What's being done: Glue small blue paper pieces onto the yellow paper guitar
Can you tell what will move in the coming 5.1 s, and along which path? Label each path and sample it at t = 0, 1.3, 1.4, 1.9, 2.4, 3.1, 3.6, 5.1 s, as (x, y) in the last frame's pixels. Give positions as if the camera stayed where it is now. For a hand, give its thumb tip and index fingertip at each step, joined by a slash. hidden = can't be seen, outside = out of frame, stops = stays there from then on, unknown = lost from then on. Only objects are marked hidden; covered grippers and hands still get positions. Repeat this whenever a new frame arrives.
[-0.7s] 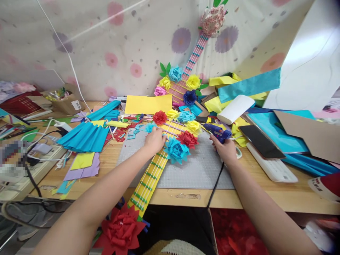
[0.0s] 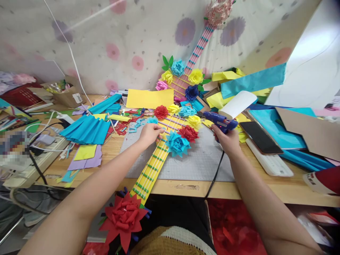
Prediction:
blue hot glue gun: (220, 122) (189, 121) (187, 122) (177, 127) (176, 126) (177, 123) (177, 124) (229, 120)
left hand: (165, 130)/(164, 132) (162, 132)/(160, 131) (161, 132)/(159, 132) (159, 131)/(156, 132) (159, 130)/(156, 131) (159, 130)/(157, 131) (158, 129)/(156, 129) (148, 130)/(145, 132)
right hand: (210, 126)/(212, 131) (184, 128)/(185, 127) (183, 129)/(184, 128) (174, 133)/(176, 132) (173, 133)/(175, 131) (174, 130)/(177, 130) (174, 131)/(177, 131) (218, 123)/(220, 129)

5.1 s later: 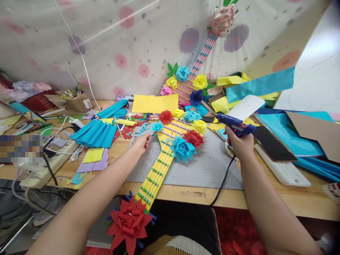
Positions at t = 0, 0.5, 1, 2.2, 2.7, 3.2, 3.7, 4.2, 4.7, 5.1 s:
blue hot glue gun: (235, 125) (236, 126) (235, 126) (232, 129) (225, 129) (189, 132) (185, 131) (184, 129) (187, 127) (212, 125)
left hand: (153, 135)/(150, 136) (154, 132)/(152, 133) (152, 133)/(153, 134) (162, 136)/(160, 134) (167, 138)/(165, 139) (167, 137)/(164, 139) (169, 136)/(165, 138) (168, 136)/(165, 138) (167, 137)/(165, 139) (162, 139)/(157, 138)
right hand: (224, 127)/(227, 134) (225, 129)/(228, 134) (224, 129)/(226, 135) (223, 131)/(225, 137) (215, 133)/(218, 137) (186, 138)/(190, 139) (182, 138)/(185, 137) (181, 136)/(184, 135) (184, 134)/(185, 132) (203, 130)/(206, 134)

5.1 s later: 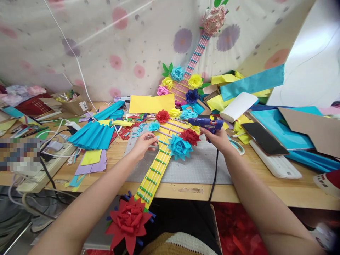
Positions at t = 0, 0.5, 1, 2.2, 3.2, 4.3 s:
blue hot glue gun: (208, 123) (216, 124) (218, 124) (217, 125) (216, 126) (224, 125)
left hand: (159, 138)/(154, 138) (156, 138)/(154, 136) (155, 135)/(155, 135) (154, 139)/(155, 136) (150, 140)/(153, 135) (170, 159)/(159, 138)
right hand: (199, 129)/(202, 132) (207, 127)/(209, 133) (208, 128)/(210, 133) (207, 129)/(210, 133) (206, 130)/(209, 134) (215, 127)/(217, 133)

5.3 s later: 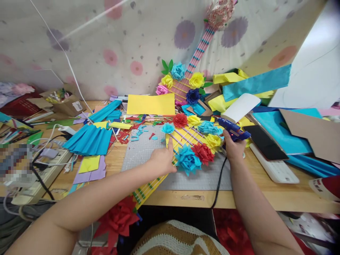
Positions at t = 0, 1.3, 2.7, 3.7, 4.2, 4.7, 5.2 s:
blue hot glue gun: (233, 130) (238, 127) (185, 127) (187, 126) (183, 127) (206, 122) (232, 116)
small blue paper piece: hidden (161, 135) (167, 137) stops
left hand: (175, 169)/(172, 140) (160, 138)/(158, 136) (167, 138)/(160, 132) (166, 137)/(159, 131) (167, 138)/(160, 132) (167, 138)/(162, 134) (170, 139)/(167, 136)
right hand: (223, 130)/(224, 135) (229, 127)/(228, 134) (182, 134)/(188, 136) (183, 133)/(187, 134) (180, 134)/(187, 135) unknown

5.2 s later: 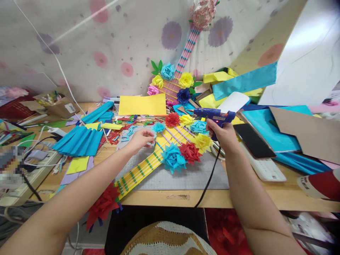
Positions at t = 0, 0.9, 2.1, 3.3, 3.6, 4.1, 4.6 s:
blue hot glue gun: (215, 115) (221, 119) (222, 119) (217, 121) (217, 121) (214, 122) (181, 115)
small blue paper piece: hidden hidden hidden hidden hidden (153, 140) (164, 140)
left hand: (157, 139)/(154, 136) (160, 134)/(160, 137) (161, 130)/(161, 121) (154, 143)/(152, 140) (153, 143)/(153, 141) (156, 143)/(148, 135) (168, 143)/(156, 130)
right hand: (206, 120)/(209, 129) (213, 123)/(215, 131) (213, 122)/(215, 131) (209, 124)/(212, 131) (208, 124)/(212, 131) (205, 125)/(209, 131) (172, 132)/(178, 127)

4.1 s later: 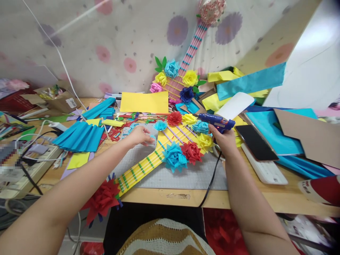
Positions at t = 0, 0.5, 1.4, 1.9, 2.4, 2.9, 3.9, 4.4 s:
blue hot glue gun: (217, 123) (184, 114) (180, 117) (185, 118) (186, 126) (181, 127) stops
small blue paper piece: (155, 139) (166, 139) (158, 137) (158, 137) (161, 133) stops
left hand: (157, 142)/(150, 133) (170, 142)/(158, 129) (156, 136)/(148, 128) (156, 139)/(150, 131) (159, 136)/(150, 131) stops
right hand: (208, 125)/(211, 131) (174, 131)/(181, 127) (172, 132)/(176, 126) (178, 130)/(181, 124) (181, 132)/(191, 138) (177, 134)/(188, 139) stops

